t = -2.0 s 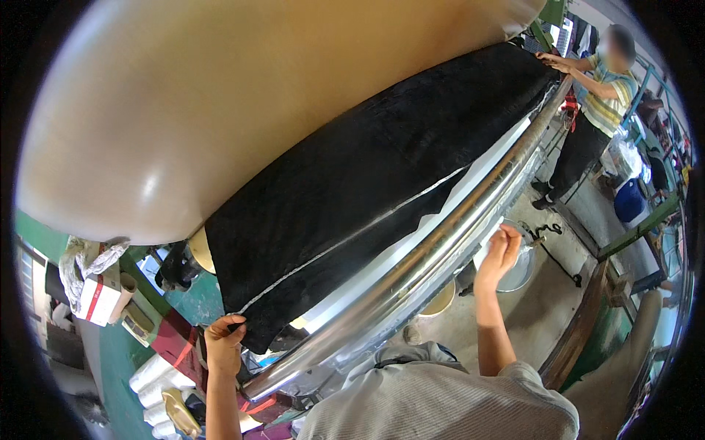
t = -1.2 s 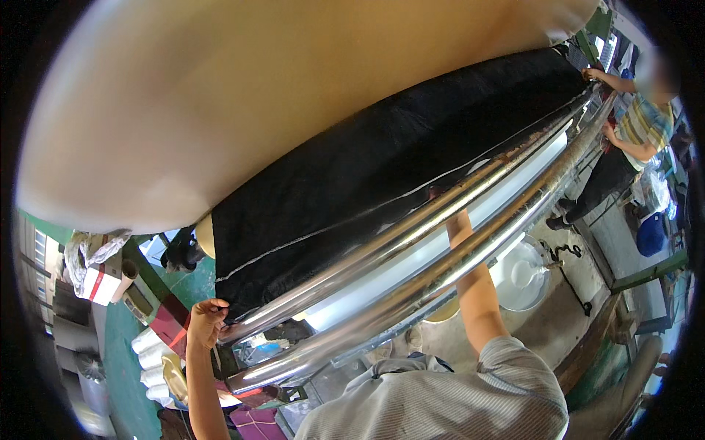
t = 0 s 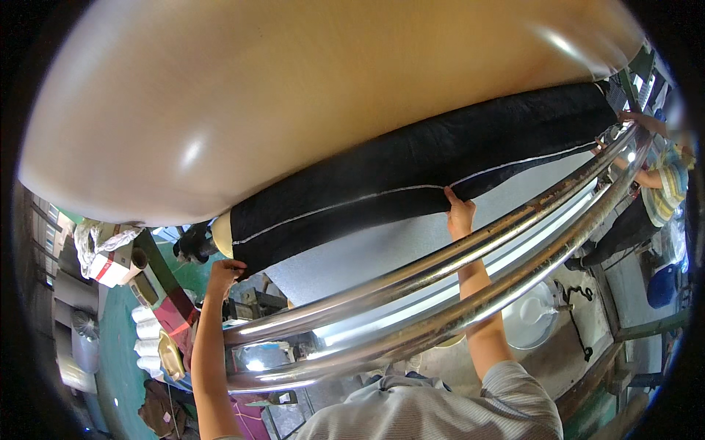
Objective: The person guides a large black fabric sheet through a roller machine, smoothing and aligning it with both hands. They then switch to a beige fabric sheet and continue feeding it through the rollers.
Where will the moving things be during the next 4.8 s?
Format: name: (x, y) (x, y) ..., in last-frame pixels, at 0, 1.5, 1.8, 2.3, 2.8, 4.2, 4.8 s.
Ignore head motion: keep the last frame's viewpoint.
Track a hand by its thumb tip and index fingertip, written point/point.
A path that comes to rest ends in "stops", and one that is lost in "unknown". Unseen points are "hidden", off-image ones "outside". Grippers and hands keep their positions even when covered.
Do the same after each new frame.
black fabric sheet: (402, 176) (418, 140) (441, 125) hidden hidden hidden hidden
left hand: (242, 271)/(244, 266) (221, 240)/(225, 225) (233, 233)/(233, 221) (350, 310)/(333, 279) (327, 292)/(324, 280) (440, 358)/(440, 350) (444, 393)/(438, 392)
right hand: (447, 190)/(451, 187) (457, 227)/(454, 231) (474, 336)/(470, 342) (470, 406)/(462, 408) outside outside/(484, 436) outside

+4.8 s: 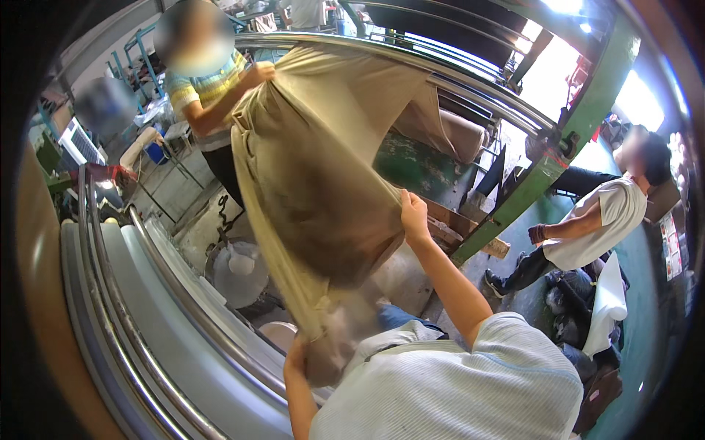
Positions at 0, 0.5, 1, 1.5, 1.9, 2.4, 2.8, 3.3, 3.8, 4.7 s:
beige fabric sheet: (325, 176) (344, 173) (392, 158) (466, 146) (452, 164) (482, 234) (433, 287) (378, 364) outside outside
left hand: (313, 335)/(320, 336) (351, 338)/(353, 337) (380, 307)/(366, 299) (409, 323)/(400, 322) (451, 324)/(444, 312) (552, 356)/(548, 327) (520, 402)/(509, 388) outside outside outside
right hand: (407, 189)/(400, 195) (401, 166)/(399, 168) (369, 313)/(375, 300) (562, 215)/(552, 188) (513, 246)/(512, 235) (492, 359)/(484, 347) (486, 365)/(475, 364) (489, 350)/(480, 353) (454, 378)/(449, 382) outside

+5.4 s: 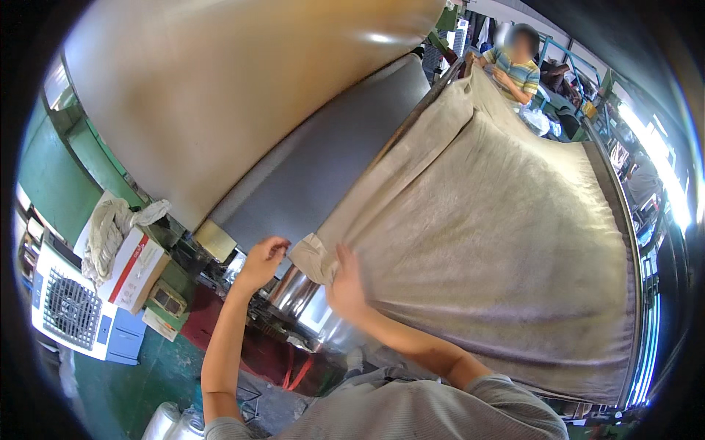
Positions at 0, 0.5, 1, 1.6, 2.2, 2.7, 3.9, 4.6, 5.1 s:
beige fabric sheet: (474, 236) (453, 224) (451, 224) (448, 215) (447, 223) (448, 221) (433, 231) stops
left hand: (286, 250)/(290, 244) (306, 252)/(292, 247) (266, 222)/(271, 228) (265, 235)/(256, 230) (194, 150)/(196, 129) (214, 209)/(223, 186) (221, 219)/(225, 203) (214, 213)/(220, 201) (200, 221)/(213, 202)
right hand: (332, 278)/(337, 251) (301, 258)/(300, 255) (317, 269)/(317, 246) (527, 339)/(529, 337) (478, 328)/(479, 325) (454, 341)/(455, 334) (466, 372)/(464, 367) (462, 379)/(460, 376) (453, 379)/(452, 375)

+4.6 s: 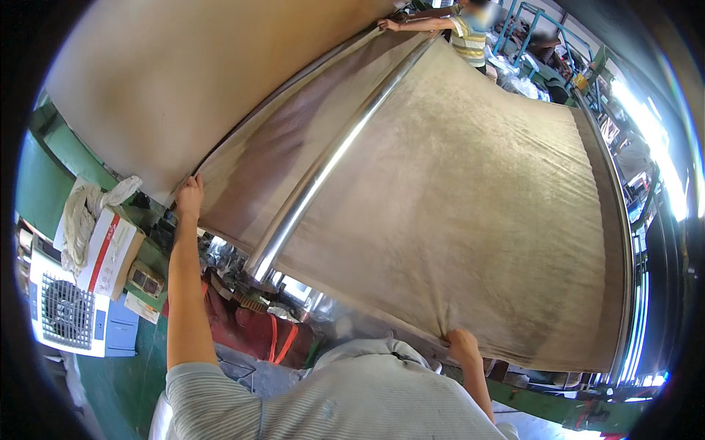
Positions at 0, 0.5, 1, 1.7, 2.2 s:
beige fabric sheet: (413, 198) (415, 194) (416, 194) (429, 194) (444, 195)
left hand: (190, 188)/(195, 174) (176, 197)/(189, 176) (186, 191)/(188, 174) (205, 188)/(196, 182) (210, 183)/(200, 177)
right hand: (450, 346)/(449, 343) (441, 346)/(441, 342) (445, 351)/(445, 348) (440, 348)/(440, 343) (422, 347)/(424, 342)

